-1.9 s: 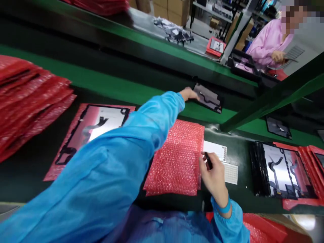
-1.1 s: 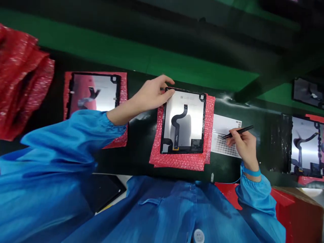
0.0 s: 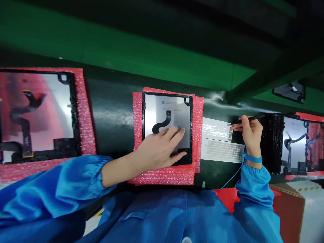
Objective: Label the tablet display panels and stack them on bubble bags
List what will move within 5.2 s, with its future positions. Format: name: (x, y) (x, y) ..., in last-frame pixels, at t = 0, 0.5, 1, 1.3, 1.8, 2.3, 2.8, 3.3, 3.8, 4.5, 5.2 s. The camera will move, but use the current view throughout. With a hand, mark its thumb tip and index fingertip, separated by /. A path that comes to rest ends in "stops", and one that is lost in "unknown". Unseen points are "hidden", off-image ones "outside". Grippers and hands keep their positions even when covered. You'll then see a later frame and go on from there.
black tweezers: (248, 120) (249, 119) (251, 118) (234, 110) (207, 110) (207, 109) (211, 108) (225, 143) (224, 142) (227, 141) (167, 107)
left hand: (183, 150)/(182, 131) (184, 150)/(184, 132) (185, 150)/(185, 133) (188, 149)/(187, 133) (188, 148)/(190, 130) (188, 148)/(190, 130) (187, 146)/(190, 124) (200, 178)/(203, 155) (199, 177)/(202, 154) (201, 176)/(203, 156) (177, 157)/(176, 129)
right hand: (243, 115)/(240, 120) (245, 114)/(241, 119) (251, 112)/(246, 118) (231, 105)/(227, 113) (201, 105)/(202, 113) (201, 105)/(201, 113) (207, 102)/(206, 111) (216, 141)/(216, 143) (216, 140)/(216, 142) (220, 138)/(220, 141) (153, 100)/(161, 109)

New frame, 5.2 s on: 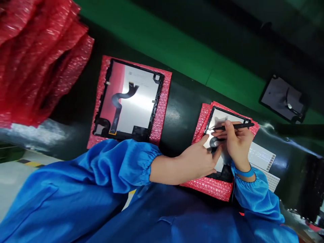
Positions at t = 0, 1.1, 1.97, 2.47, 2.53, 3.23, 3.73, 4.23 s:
black tweezers: (232, 127) (247, 134) (270, 159) (263, 149) (263, 149) (262, 150) (287, 158) (290, 159)
tablet display panel: (224, 143) (220, 144) (212, 145) (163, 113) (156, 108) stops
tablet display panel: (283, 99) (283, 99) (283, 99) (283, 99) (283, 99) (244, 73) (214, 138) (212, 147)
red bubble bag: (222, 150) (222, 150) (208, 149) (149, 120) (142, 116) stops
left hand: (214, 169)/(220, 143) (210, 145)/(204, 139) (192, 127)/(186, 104) unknown
right hand: (224, 118)/(220, 125) (240, 127)/(234, 130) (271, 154)/(260, 148) (262, 145)/(255, 142) (262, 144)/(255, 142) (266, 145)/(255, 141) (299, 156)/(281, 151) (291, 155)/(277, 154)

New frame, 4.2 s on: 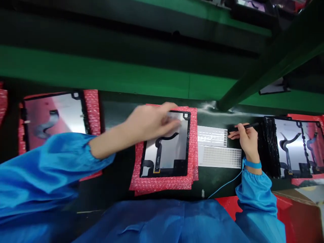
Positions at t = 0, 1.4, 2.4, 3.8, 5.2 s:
black tweezers: (243, 128) (214, 131) (205, 129) (221, 153) (168, 121)
tablet display panel: (166, 144) (168, 142) (169, 140) stops
left hand: (179, 123)/(175, 109) (198, 180)/(196, 163) (188, 155)/(188, 135) (191, 210)/(190, 171) (170, 179)/(168, 148)
right hand: (240, 123)/(236, 128) (210, 125)/(209, 131) (199, 122)/(201, 129) (218, 147)/(216, 152) (157, 117)/(162, 122)

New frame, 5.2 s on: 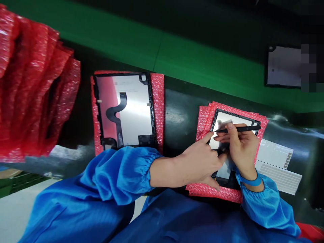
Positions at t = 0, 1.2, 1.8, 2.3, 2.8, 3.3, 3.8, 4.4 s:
black tweezers: (237, 130) (281, 160) (270, 152) (263, 149) (273, 149) (311, 155) (313, 154) (309, 153)
tablet display panel: (230, 147) (162, 119) (129, 116) (90, 105) (99, 105) stops
tablet display panel: (290, 66) (290, 66) (290, 66) (290, 66) (239, 49) (226, 91) (209, 147) (213, 142)
red bubble bag: (229, 151) (162, 127) (133, 124) (94, 112) (100, 111) stops
left hand: (224, 190)/(219, 153) (138, 112)/(109, 75) (165, 122)/(156, 97) (175, 92)/(162, 65) (236, 46)/(226, 44) unknown
right hand: (227, 123)/(224, 126) (285, 158)/(271, 150) (271, 149)/(260, 144) (265, 145)/(252, 141) (278, 145)/(261, 141) outside/(303, 147) (312, 148)/(296, 147) (308, 147)/(295, 148)

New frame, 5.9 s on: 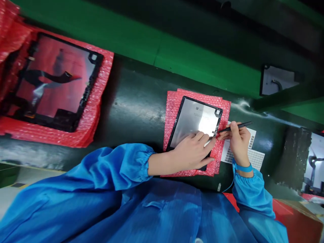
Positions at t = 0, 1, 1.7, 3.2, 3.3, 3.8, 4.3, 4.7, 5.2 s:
black tweezers: (234, 128) (232, 128) (245, 157) (205, 114) (200, 114) (202, 114) (204, 112) (225, 127) (245, 132)
tablet display panel: (193, 132) (193, 132) (190, 133) (198, 133) (201, 135) (203, 134) (199, 134) (194, 136) (175, 116)
red bubble bag: (193, 134) (193, 134) (193, 134) (193, 134) (193, 134) (193, 134) (193, 134) (194, 139) (175, 122)
left hand: (212, 159)/(213, 138) (213, 158)/(212, 134) (218, 192)/(223, 161) (203, 185)/(202, 141) (203, 178)/(199, 140) (204, 167)/(196, 137) (199, 151)/(189, 136) (170, 121)/(171, 124) (162, 106)/(153, 71)
right hand: (232, 121)/(228, 127) (230, 121)/(224, 127) (240, 152)/(237, 153) (194, 107)/(197, 116) (192, 107)/(194, 115) (191, 108)/(193, 115) (197, 106)/(198, 114) (222, 122)/(219, 126) (244, 125)/(239, 128)

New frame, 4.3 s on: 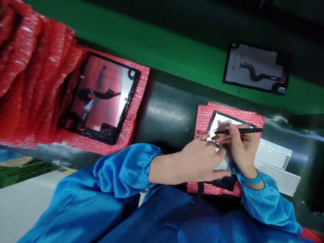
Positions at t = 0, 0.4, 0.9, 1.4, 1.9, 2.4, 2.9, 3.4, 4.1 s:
black tweezers: (238, 131) (258, 146) (280, 153) (269, 145) (270, 146) (315, 157) (317, 163) (308, 159) (304, 160)
tablet display panel: (226, 150) (221, 152) (207, 134) (98, 98) stops
tablet display panel: (257, 68) (257, 68) (257, 68) (257, 68) (244, 56) (260, 94) (219, 149) (225, 147) (225, 147)
red bubble bag: (225, 151) (221, 155) (207, 143) (161, 124) (112, 103) stops
left hand: (229, 172)/(215, 151) (197, 135)/(197, 137) (195, 123)/(191, 90) unknown
right hand: (232, 125)/(229, 131) (255, 141)/(248, 143) (281, 146)/(272, 146) (270, 142)/(259, 138) (275, 143)/(260, 140) outside/(307, 148) (316, 158)/(299, 155) (304, 154)/(293, 153) (310, 154)/(292, 155)

